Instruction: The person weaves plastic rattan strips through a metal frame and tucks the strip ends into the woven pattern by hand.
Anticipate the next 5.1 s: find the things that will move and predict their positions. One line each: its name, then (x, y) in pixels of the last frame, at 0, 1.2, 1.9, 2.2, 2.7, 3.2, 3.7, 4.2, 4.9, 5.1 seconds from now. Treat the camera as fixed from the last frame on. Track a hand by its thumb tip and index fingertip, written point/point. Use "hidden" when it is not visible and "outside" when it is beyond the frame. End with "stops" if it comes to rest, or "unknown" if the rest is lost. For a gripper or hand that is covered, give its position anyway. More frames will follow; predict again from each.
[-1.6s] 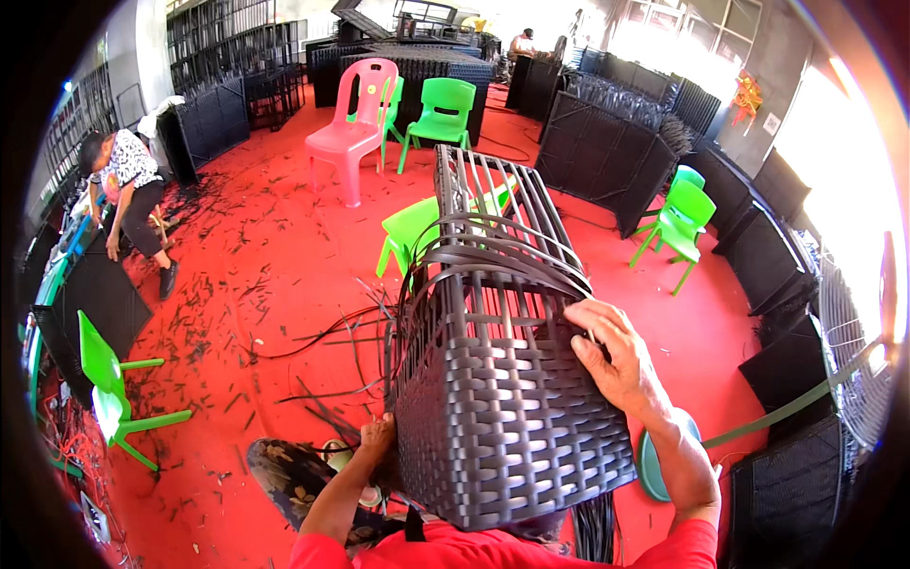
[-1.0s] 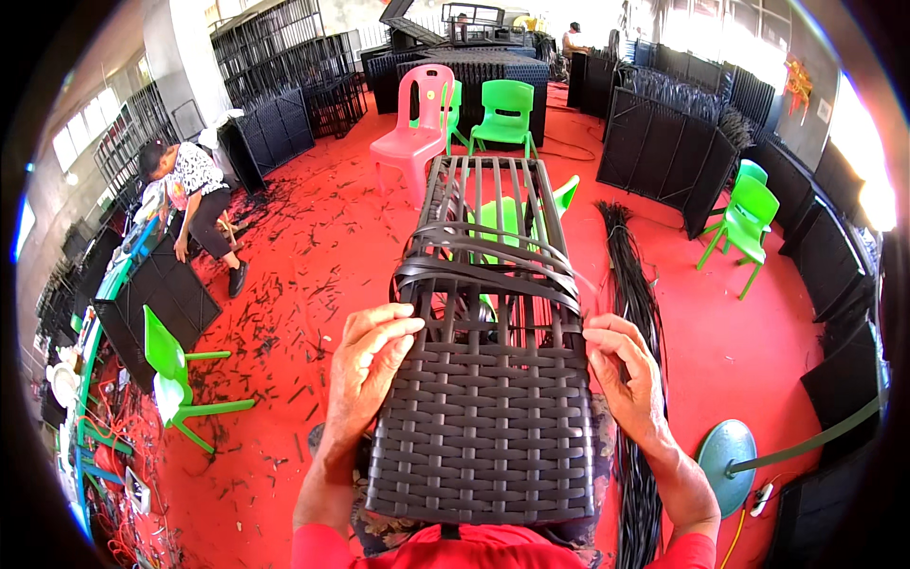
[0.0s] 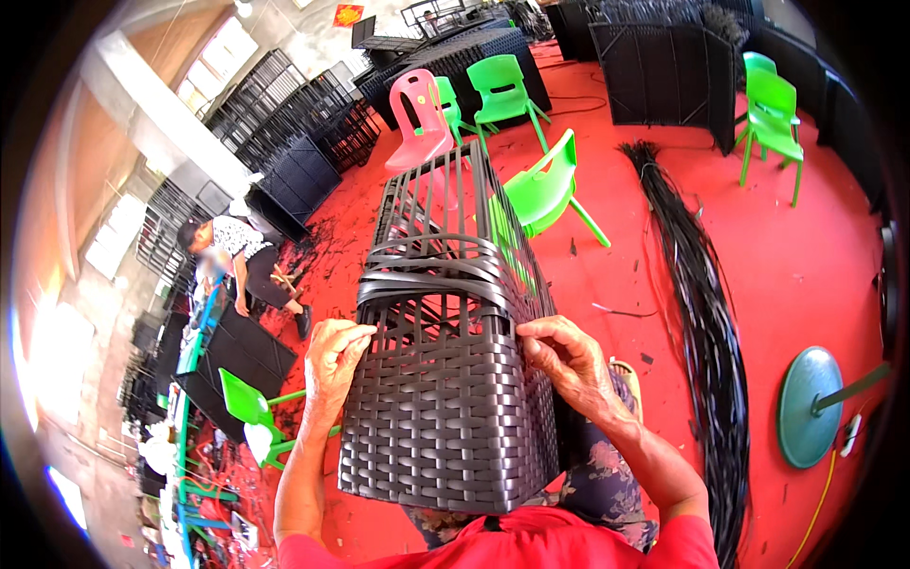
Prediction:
metal frame with black woven rattan: (452, 334) (499, 327) (499, 327) (499, 329) (499, 331) (501, 331) (467, 340) (431, 352) (423, 354) (421, 354)
left hand: (368, 337)/(368, 325) (458, 324)/(477, 301) (472, 315)/(484, 296) (481, 312)/(486, 298) (501, 317)/(475, 326) (489, 309)/(454, 324) (480, 292)/(469, 315) (437, 339)/(437, 319) (429, 328)/(423, 308) (373, 325)/(374, 315)
right hand: (530, 343)/(522, 329) (505, 345)/(513, 328) (514, 345)/(512, 336) (521, 347)/(512, 341) (520, 334)/(520, 347) (545, 349)/(536, 334) (503, 348)/(501, 317) (508, 335)/(500, 311) (460, 359)/(454, 329) (461, 363)/(459, 336)

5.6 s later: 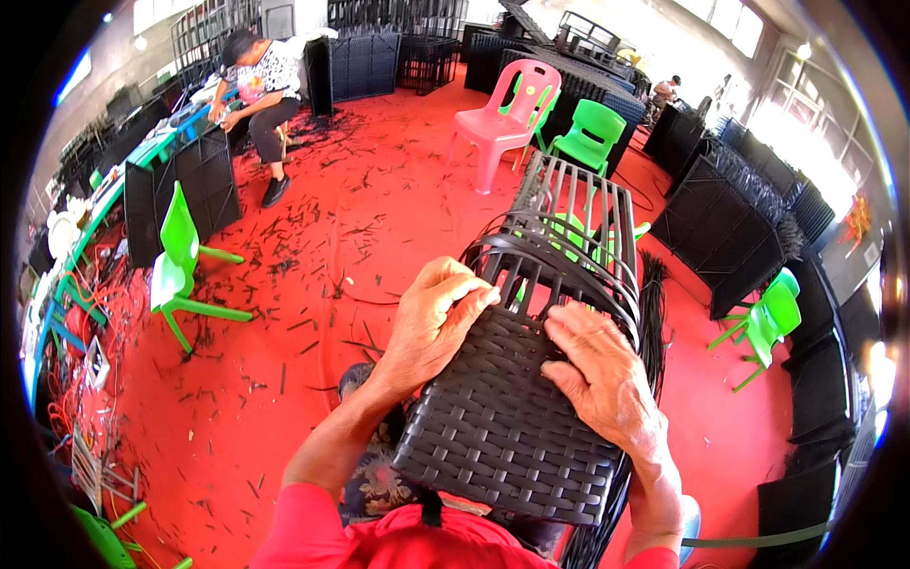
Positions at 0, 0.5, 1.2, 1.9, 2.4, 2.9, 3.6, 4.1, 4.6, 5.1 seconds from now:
metal frame with black woven rattan: (533, 341) (540, 375) (550, 391) (564, 386) (566, 374) (555, 362) (545, 346) (544, 345) (566, 338) (565, 337)
left hand: (486, 292)/(487, 292) (482, 404)/(485, 389) (470, 387)/(468, 386) (482, 411)/(481, 403) (452, 400)/(450, 394) (448, 379)/(447, 369) (499, 360)/(513, 323) (473, 339)/(487, 307) (573, 327)/(591, 313) (587, 339)/(616, 329)
right hand: (550, 368)/(560, 321) (667, 398)/(668, 354) (708, 411)/(710, 371) (717, 413)/(720, 375) (683, 414)/(680, 368) (643, 398)/(641, 364) (619, 384)/(623, 343) (609, 367)/(614, 332) (584, 450)/(593, 399) (589, 409)/(604, 384)

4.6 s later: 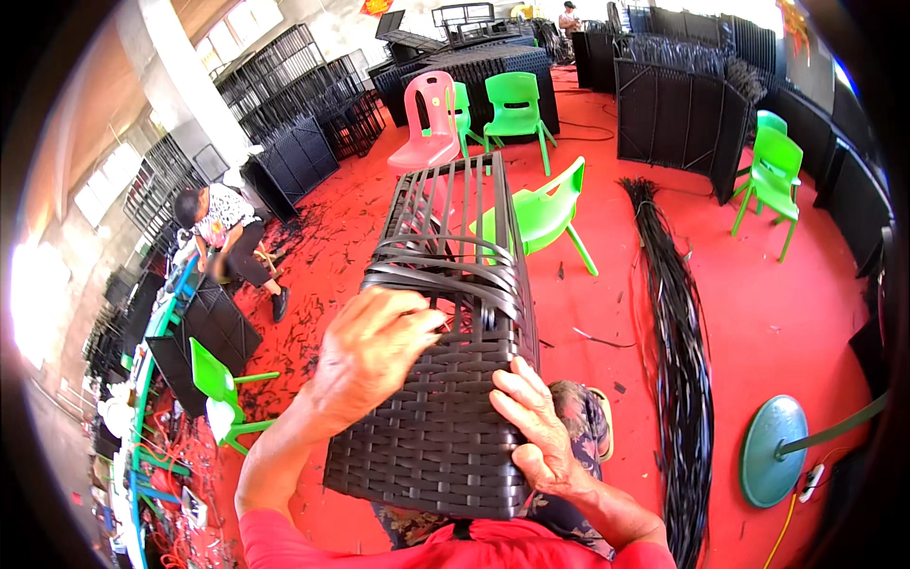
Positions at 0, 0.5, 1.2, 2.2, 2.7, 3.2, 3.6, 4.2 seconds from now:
metal frame with black woven rattan: (448, 341) (471, 335) (455, 338) stops
black plastic rattan strip: hidden hidden (352, 284) (623, 299) (540, 324) (504, 356) (555, 321) (531, 326)
left hand: (432, 333)/(434, 314) (464, 335)/(484, 311) (236, 246)/(241, 230) (602, 352)/(628, 288) (340, 226)/(356, 203) (395, 224)/(417, 188) (502, 257)/(533, 228) (507, 297)/(532, 264)
right hand: (509, 443)/(491, 390) (532, 392)/(532, 363) (560, 385)/(555, 370) (630, 288)/(597, 294) (666, 381)/(663, 388) (663, 342)/(664, 325) (596, 361)/(577, 365) (549, 333)/(549, 326)

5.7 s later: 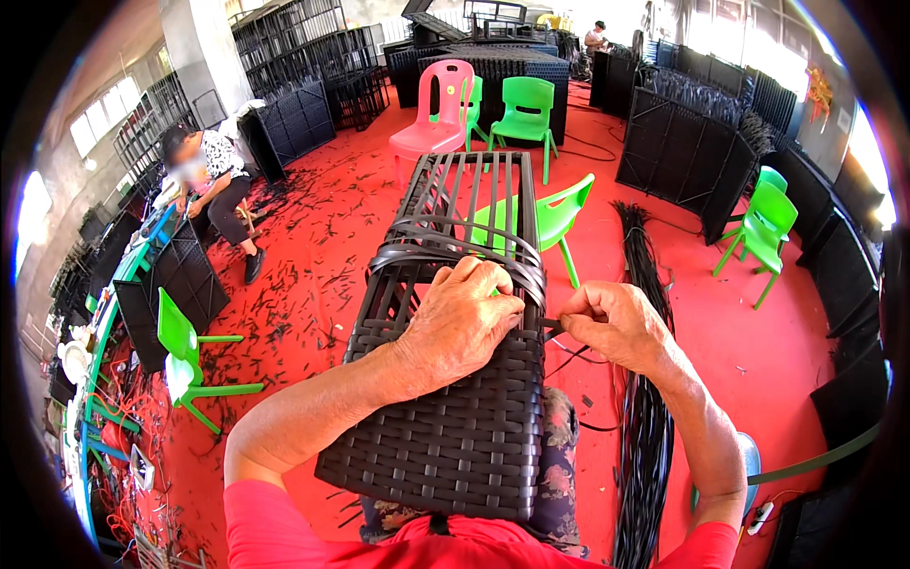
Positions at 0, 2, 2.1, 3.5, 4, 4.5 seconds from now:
black plastic rattan strip: (549, 323) (491, 291) (481, 282) (414, 296) (415, 291) (386, 297)
left hand: (517, 319)/(517, 302) (463, 278)/(467, 279) (454, 268)/(460, 271) (383, 301)/(390, 289) (390, 292)/(397, 279) (349, 283)/(357, 294)
right hand: (571, 320)/(572, 321) (514, 288)/(520, 293) (510, 284)/(514, 286) (429, 288)/(451, 300) (430, 292)/(451, 297) (413, 262)/(424, 261)

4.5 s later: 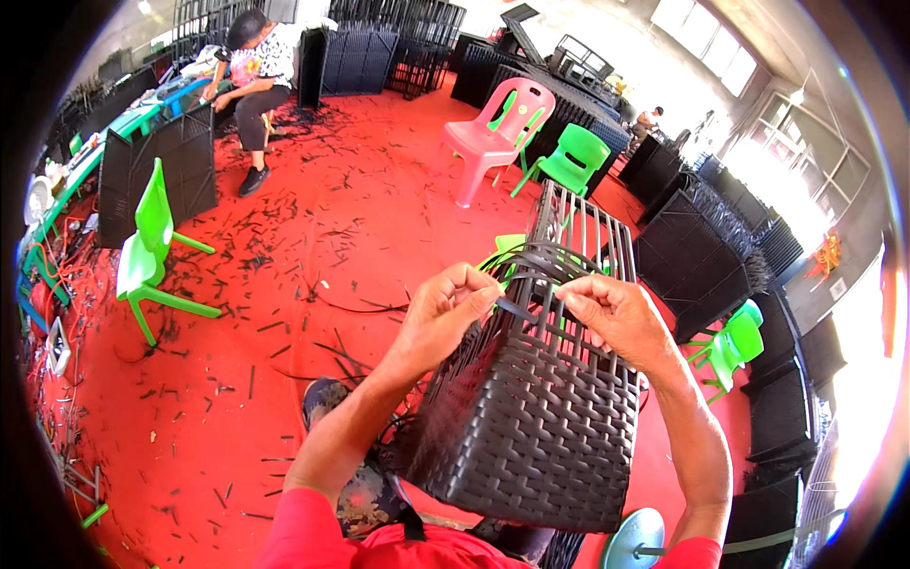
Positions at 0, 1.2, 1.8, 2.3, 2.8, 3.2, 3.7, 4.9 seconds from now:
metal frame with black woven rattan: (537, 358) (483, 353) (487, 357) (487, 360) (489, 362) (532, 380) (578, 407) (597, 421)
black plastic rattan strip: (520, 312) (529, 314) (531, 323) (531, 326) (525, 321) (575, 358) (628, 399) (659, 398)
left hand: (486, 280)/(487, 295) (507, 326)/(522, 322) (517, 327)/(525, 343) (520, 327)/(538, 333) (531, 319)/(537, 334) (560, 348)/(554, 364) (617, 392)/(610, 406) (646, 399)/(650, 408)
right hand: (568, 294)/(562, 293) (544, 297)/(548, 293) (544, 311)/(547, 303) (540, 312)/(543, 304) (510, 299)/(508, 272) (560, 456)/(569, 446) (638, 381)/(635, 375) (675, 389)/(674, 392)

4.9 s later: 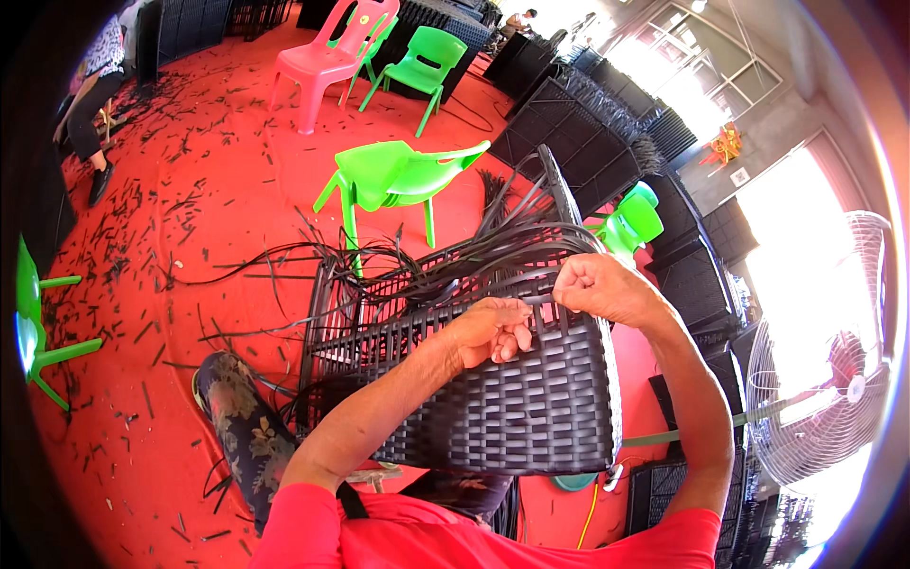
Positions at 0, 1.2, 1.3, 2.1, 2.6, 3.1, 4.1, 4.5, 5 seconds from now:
metal frame with black woven rattan: (469, 341) (455, 346) (454, 346) (455, 348) (447, 352) (444, 352) (440, 353) (444, 353) (434, 356)
black plastic rattan strip: (542, 300) (499, 331) (490, 324) (500, 315) (459, 331) (470, 322) (440, 334) (441, 339) (406, 340)
left hand: (527, 303)/(536, 312) (481, 330)/(477, 338) (480, 324)/(477, 331) (491, 326)/(504, 324) (444, 330)/(442, 341) (464, 330)/(470, 333) (424, 329)/(436, 332) (436, 338)/(438, 345) (394, 334)/(394, 341)
right hand: (558, 288)/(560, 292) (520, 285)/(519, 285) (510, 312)/(512, 315) (516, 312)/(513, 299) (480, 316)/(482, 316) (481, 326)/(501, 329) (445, 330)/(465, 331) (447, 333)/(455, 329) (409, 332)/(426, 336)

